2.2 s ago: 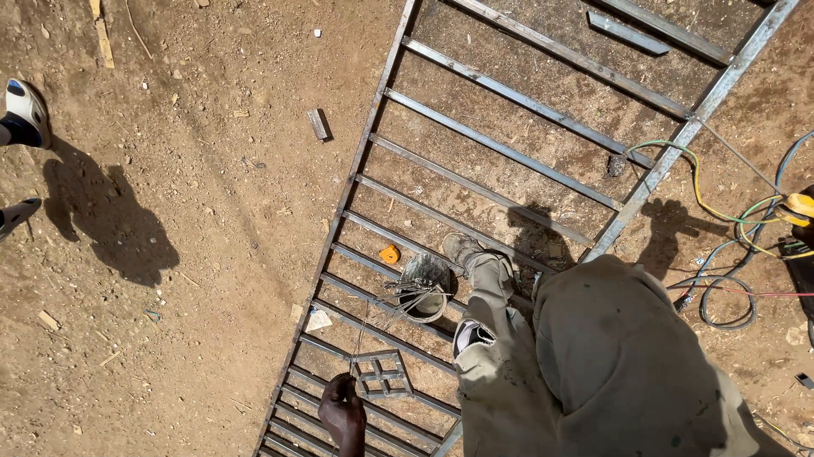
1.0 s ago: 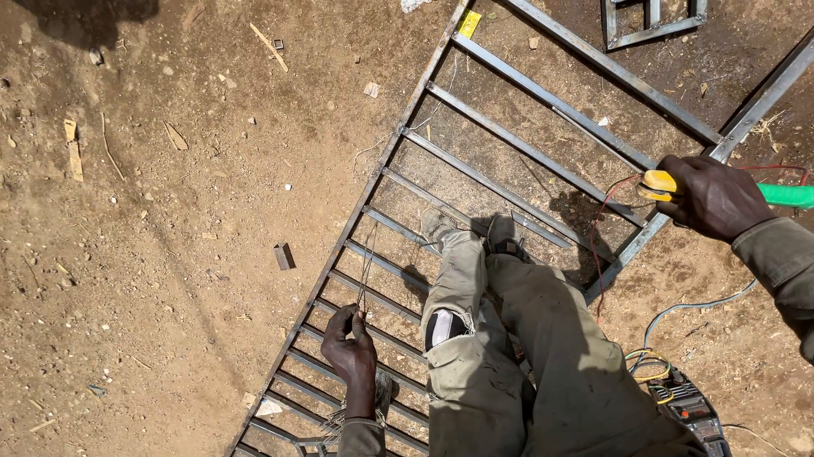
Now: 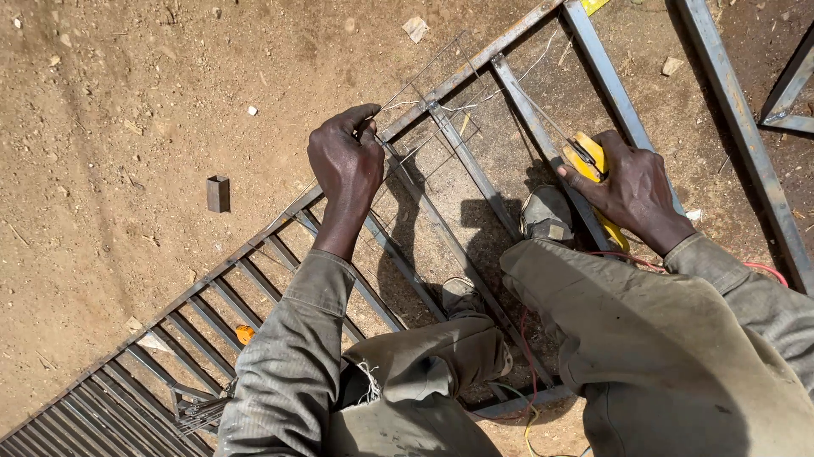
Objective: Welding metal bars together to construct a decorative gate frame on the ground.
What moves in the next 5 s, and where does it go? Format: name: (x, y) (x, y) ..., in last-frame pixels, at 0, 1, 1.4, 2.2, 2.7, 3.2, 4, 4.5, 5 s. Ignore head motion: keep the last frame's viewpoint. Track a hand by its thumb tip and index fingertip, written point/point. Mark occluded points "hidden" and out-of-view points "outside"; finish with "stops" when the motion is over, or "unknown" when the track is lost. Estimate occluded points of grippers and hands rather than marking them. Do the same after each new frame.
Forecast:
yellow and green welding electrode holder: (590, 165) (545, 184) (560, 175) (557, 170) (553, 165) (577, 151) (550, 162) (561, 159) (552, 163)
thin wire mesh piece: (426, 117) (395, 165) (408, 153) (422, 165) stops
left hand: (370, 126)/(379, 109) (414, 111)/(429, 116) (418, 102)/(428, 103) (425, 124)/(440, 120) (429, 129)/(441, 126) (425, 134)/(442, 125) (425, 130)/(440, 129) stops
right hand: (562, 171)/(593, 150) (534, 184)/(561, 173) (546, 177)/(571, 166) (541, 176)/(572, 167) (535, 170)/(568, 162) (555, 153)/(573, 145) (536, 166)/(565, 160) (546, 165)/(576, 154) (538, 169)/(567, 159)

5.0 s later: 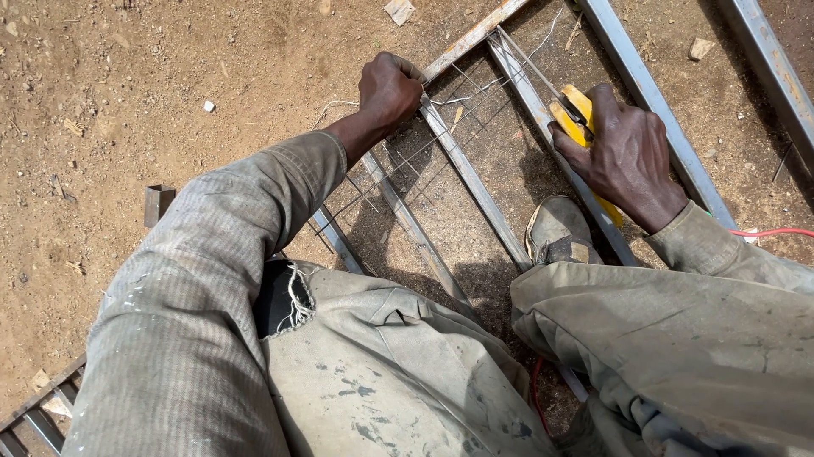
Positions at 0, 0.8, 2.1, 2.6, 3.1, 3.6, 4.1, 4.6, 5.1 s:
yellow and green welding electrode holder: (576, 118) (580, 111) (575, 111) (570, 112) (580, 110) (586, 105) stops
thin wire mesh piece: (402, 142) (403, 141) (402, 136) (397, 134) (403, 133) (402, 126) (395, 124) stops
left hand: (409, 88)/(425, 87) (410, 86)/(425, 84) (405, 89)/(427, 81) (399, 86)/(418, 83) (410, 85)/(428, 84) (407, 80)/(426, 79) (411, 68)/(420, 68) (399, 67)/(415, 67) (401, 74)/(415, 70)
right hand: (555, 128)/(597, 111) (558, 119)/(602, 108) (554, 121)/(596, 108) (552, 121)/(590, 105) (559, 120)/(600, 103) (562, 118)/(606, 99) (557, 121)/(601, 103) (565, 120)/(606, 101) (560, 113)/(602, 93)

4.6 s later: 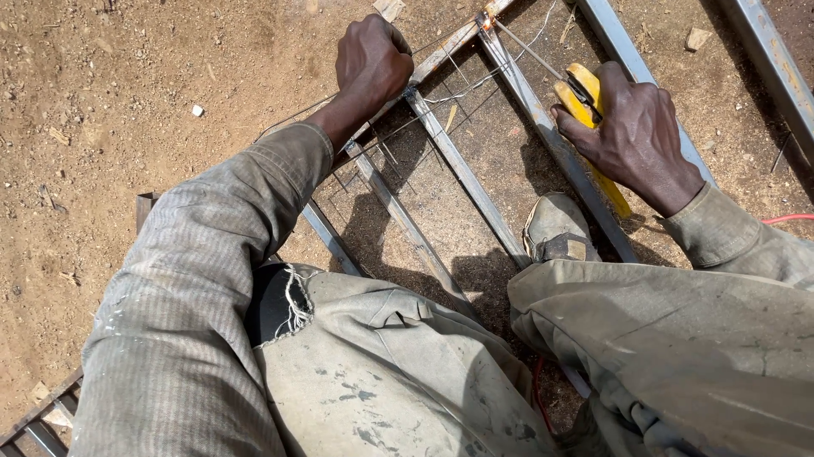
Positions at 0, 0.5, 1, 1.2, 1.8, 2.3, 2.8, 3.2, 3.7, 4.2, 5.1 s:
yellow and green welding electrode holder: (581, 98) (580, 94) (575, 100) (603, 82) (652, 53) (680, 65) (647, 89) (639, 85) (645, 83) (634, 85) (640, 81)
thin wire mesh piece: (384, 117) (384, 117) (385, 115) (396, 113) (424, 99) (466, 58) (480, 62) (495, 52) (502, 44) (500, 47) (493, 58)
left hand: (392, 62)/(408, 62) (394, 70)/(408, 65) (395, 67)/(408, 65) (393, 66)/(413, 60) (416, 39)/(428, 27) outside (472, 5)/(495, 1) (472, 4)/(494, 6) outside outside outside
right hand: (561, 111)/(602, 91) (556, 105)/(598, 83) (552, 111)/(593, 93) (575, 88)/(617, 66) (622, 45)/(669, 35) outside/(689, 27) (646, 42)/(646, 71) (636, 40)/(635, 65) (640, 37)/(647, 61) (631, 42)/(632, 70) (639, 37)/(646, 60)

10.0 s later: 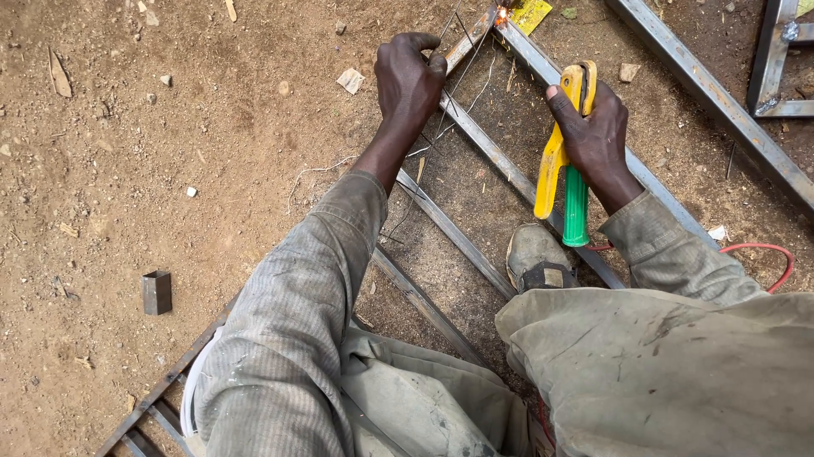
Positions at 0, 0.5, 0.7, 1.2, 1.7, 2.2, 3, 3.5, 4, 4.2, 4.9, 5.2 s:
yellow and green welding electrode holder: (566, 121) (567, 117) (568, 118) (569, 116) (564, 120) (562, 121) (610, 59) (612, 57) (609, 58) (609, 58) (622, 47) (618, 50)
thin wire mesh piece: (436, 124) (434, 124) (436, 123) (436, 124) (436, 123) (435, 122) (440, 113) (442, 114) (442, 114) (442, 114) (448, 106) (453, 105)
left hand: (435, 54)/(437, 41) (434, 57)/(435, 42) (436, 58)/(437, 44) (439, 55)/(438, 41) (433, 51)/(433, 37) (434, 53)/(430, 38) (439, 53)/(442, 39) (444, 49)/(450, 37) (444, 52)/(447, 36) (444, 50)/(446, 35) (458, 39)/(456, 21) (465, 39)/(462, 22)
right hand: (553, 86)/(570, 108) (557, 82)/(569, 99) (554, 83)/(569, 104) (558, 81)/(566, 101) (550, 86)/(568, 107) (548, 87)/(561, 103) (611, 7)/(632, 40) (610, 7)/(628, 37) (608, 9)/(628, 40) (606, 9)/(626, 37) outside/(638, 23) outside/(634, 28)

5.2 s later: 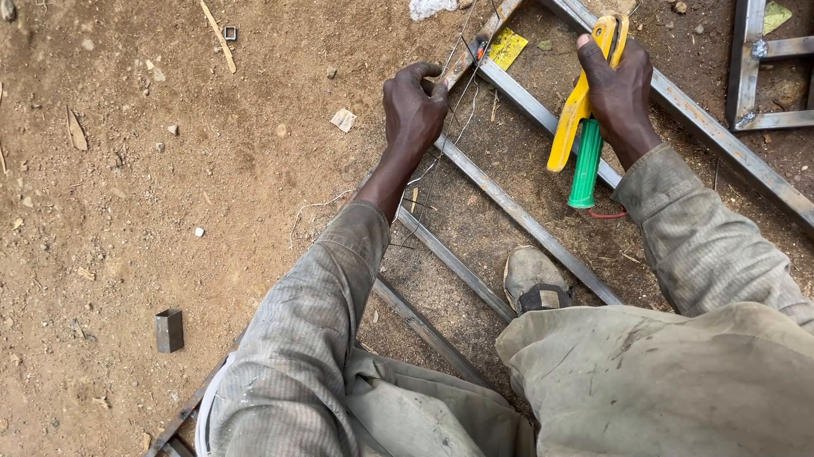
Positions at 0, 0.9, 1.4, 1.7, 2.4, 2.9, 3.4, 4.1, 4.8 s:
yellow and green welding electrode holder: (588, 83) (588, 84) (597, 91) (614, 85) (609, 77) (604, 71) stops
thin wire mesh piece: (436, 142) (447, 141) (473, 126) (496, 102) (488, 106) stops
left hand: (442, 83)/(438, 68) (445, 88)/(450, 67) (471, 56)/(470, 45) (491, 35)/(490, 22) (489, 34)/(489, 24) (487, 30)/(490, 22) (486, 32)/(495, 39) (491, 25)/(489, 17) (488, 29)/(495, 24)
right hand: (581, 36)/(601, 62) (581, 37)/(601, 65) (588, 45)/(608, 72) (605, 40)/(614, 62) (598, 33)/(608, 51) (590, 28)/(606, 50) stops

